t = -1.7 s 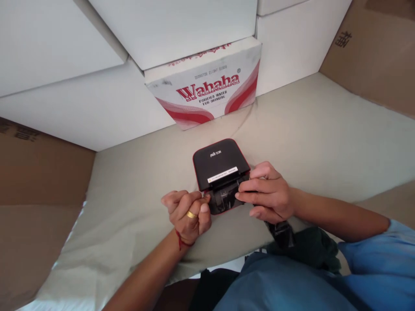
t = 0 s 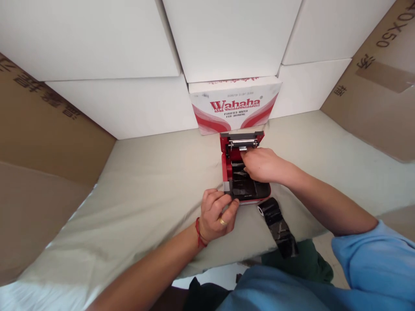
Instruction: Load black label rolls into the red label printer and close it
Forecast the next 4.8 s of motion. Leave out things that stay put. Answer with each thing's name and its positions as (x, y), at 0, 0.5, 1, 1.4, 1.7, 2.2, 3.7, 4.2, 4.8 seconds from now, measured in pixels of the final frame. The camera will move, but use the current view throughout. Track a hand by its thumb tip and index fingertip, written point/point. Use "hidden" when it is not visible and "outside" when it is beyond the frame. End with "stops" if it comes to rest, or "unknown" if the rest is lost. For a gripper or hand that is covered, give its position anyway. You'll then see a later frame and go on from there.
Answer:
black label roll: (242, 170) (241, 169) (262, 165) (303, 178) (298, 185) stops
black label roll: (275, 220) (275, 220) (275, 220) (275, 220) (275, 220) (284, 227) (240, 167) (240, 172) (242, 171)
left hand: (231, 204)/(239, 203) (232, 202)/(238, 201) (211, 232)/(210, 207) (205, 256)/(211, 233) (216, 207)/(216, 204) (234, 205)/(236, 188) (249, 198)/(255, 191) (251, 201)/(258, 194) (254, 201)/(258, 193)
right hand: (247, 168)/(244, 163) (247, 167)/(244, 162) (255, 166)/(250, 162) (296, 171)/(294, 171) (282, 182)/(273, 181) (286, 225)/(270, 224) (242, 164)/(237, 159) (244, 164)/(245, 164) (260, 137)/(262, 145)

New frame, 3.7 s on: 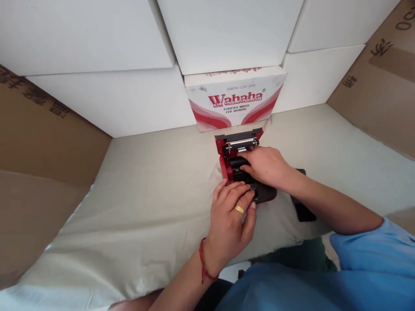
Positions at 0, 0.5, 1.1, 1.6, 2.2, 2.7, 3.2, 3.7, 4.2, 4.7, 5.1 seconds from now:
red and black label printer: (241, 168) (242, 168) (243, 166) (244, 170) (247, 174) (246, 173) (244, 174) (241, 168) stops
black label roll: (241, 168) (241, 172) (244, 173) (244, 173) (244, 173) (244, 173) (244, 173) (244, 173) (239, 171) (284, 205) (289, 218)
left hand: (251, 202)/(257, 194) (253, 205)/(261, 198) (256, 205)/(261, 196) (256, 204)/(266, 194) (239, 200)/(246, 178) (228, 187)/(221, 164) (225, 186)/(201, 158) (228, 188)/(216, 165) (229, 189)/(219, 168) stops
right hand: (243, 164)/(238, 158) (245, 163)/(246, 163) (263, 136)/(265, 144) (265, 139)/(249, 139) (266, 178)/(253, 178) (269, 195)/(253, 181) (270, 212)/(257, 196) (251, 167)/(242, 170) (244, 169)/(241, 165) (280, 193)/(274, 189) (293, 173)/(287, 171)

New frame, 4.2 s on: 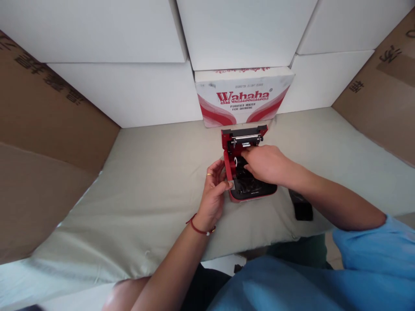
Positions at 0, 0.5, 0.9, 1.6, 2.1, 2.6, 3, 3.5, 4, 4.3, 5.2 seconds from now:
black label roll: (301, 204) (301, 204) (294, 186) (291, 198) (246, 170) (244, 170) (242, 166) (245, 168) stops
black label roll: (243, 166) (285, 198) (290, 208) stops
left hand: (231, 183)/(223, 162) (230, 182)/(223, 163) (230, 181)/(224, 164) (231, 181)/(225, 165) (231, 180)/(225, 166) (227, 175)/(225, 166) (241, 190)/(243, 176) (249, 202)/(259, 197) (248, 199)/(257, 196) (247, 197)/(255, 195) (231, 181)/(216, 156)
right hand: (247, 165)/(244, 161) (281, 190)/(275, 186) (295, 173)/(288, 171) (292, 190)/(274, 185) (249, 162)/(243, 160) (246, 162)/(239, 159) (242, 160)/(238, 159) (268, 140)/(264, 146) (263, 136)/(254, 125) (265, 169)/(253, 162) (264, 199)/(253, 191)

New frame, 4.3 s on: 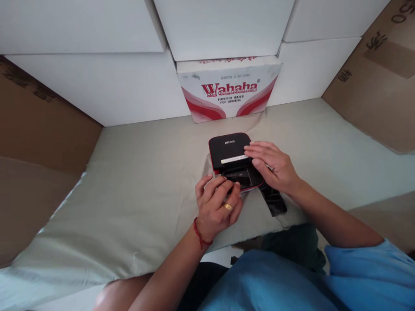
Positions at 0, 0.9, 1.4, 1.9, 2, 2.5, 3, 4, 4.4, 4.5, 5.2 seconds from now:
black label roll: (237, 176) (237, 176) (237, 176) (234, 162) (234, 161) (245, 165) (285, 172) (287, 199) stops
black label roll: (274, 200) (274, 200) (274, 200) (274, 200) (274, 200) (274, 200) (274, 200) (248, 169) (233, 159) (233, 158) (240, 171)
left hand: (236, 191)/(243, 188) (219, 176)/(203, 151) (221, 174)/(198, 147) (221, 174)/(213, 153) (222, 175)/(213, 152) (220, 172)/(212, 155) (219, 172)/(212, 156) (216, 173)/(208, 160) (232, 187)/(238, 173) (234, 187)/(242, 176) (240, 189)/(248, 183)
right hand: (253, 161)/(241, 155) (252, 191)/(241, 184) (257, 190)/(242, 186) (236, 153)/(233, 153) (236, 154)/(234, 153) (252, 158)/(251, 154) (274, 159)/(271, 160) (247, 158)/(241, 151) (233, 153)/(230, 149) (233, 152)/(229, 149) (257, 108)/(250, 107)

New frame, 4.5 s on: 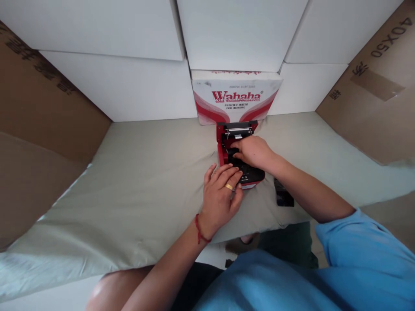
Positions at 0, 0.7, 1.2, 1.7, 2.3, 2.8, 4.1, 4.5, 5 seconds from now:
black label roll: (284, 194) (284, 194) (284, 194) (284, 194) (284, 194) (284, 194) (284, 194) (282, 178) (296, 175)
black label roll: (236, 158) (268, 188) stops
left hand: (237, 183)/(244, 173) (242, 185)/(250, 180) (241, 188)/(254, 181) (220, 173)/(230, 160) (218, 168)/(199, 144) (219, 170)/(208, 151) (224, 169)/(217, 156) stops
right hand: (236, 154)/(231, 151) (261, 114)/(254, 114) (258, 147)/(245, 148) (258, 159)/(243, 159) (262, 185)/(245, 179) (255, 164)/(247, 170) (275, 156)/(271, 157) (280, 167)/(275, 163) (296, 173)/(286, 168)

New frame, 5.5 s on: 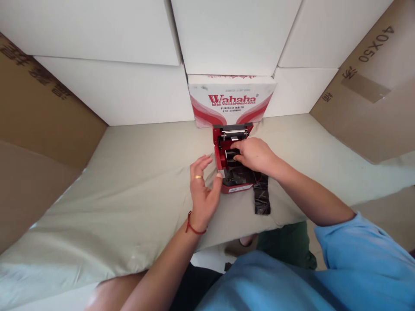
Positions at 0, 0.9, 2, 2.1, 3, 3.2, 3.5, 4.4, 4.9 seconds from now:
black label roll: (235, 162) (240, 173) (240, 173) (240, 173) (240, 173) (240, 173) (235, 162) (283, 175) (289, 193)
left hand: (219, 173)/(215, 159) (239, 190)/(253, 181) (211, 170)/(222, 162) (212, 171)/(223, 163) (221, 172)/(206, 150) (221, 172)/(214, 156) (223, 171)/(217, 157) (221, 171)/(215, 157) (209, 166)/(198, 156)
right hand: (236, 156)/(230, 152) (253, 120)/(250, 126) (258, 161)/(245, 160) (258, 161)/(246, 161) (257, 181)/(247, 179) (242, 156)/(241, 163) (235, 154)/(234, 158) (283, 169)/(283, 166) (260, 175)/(256, 173)

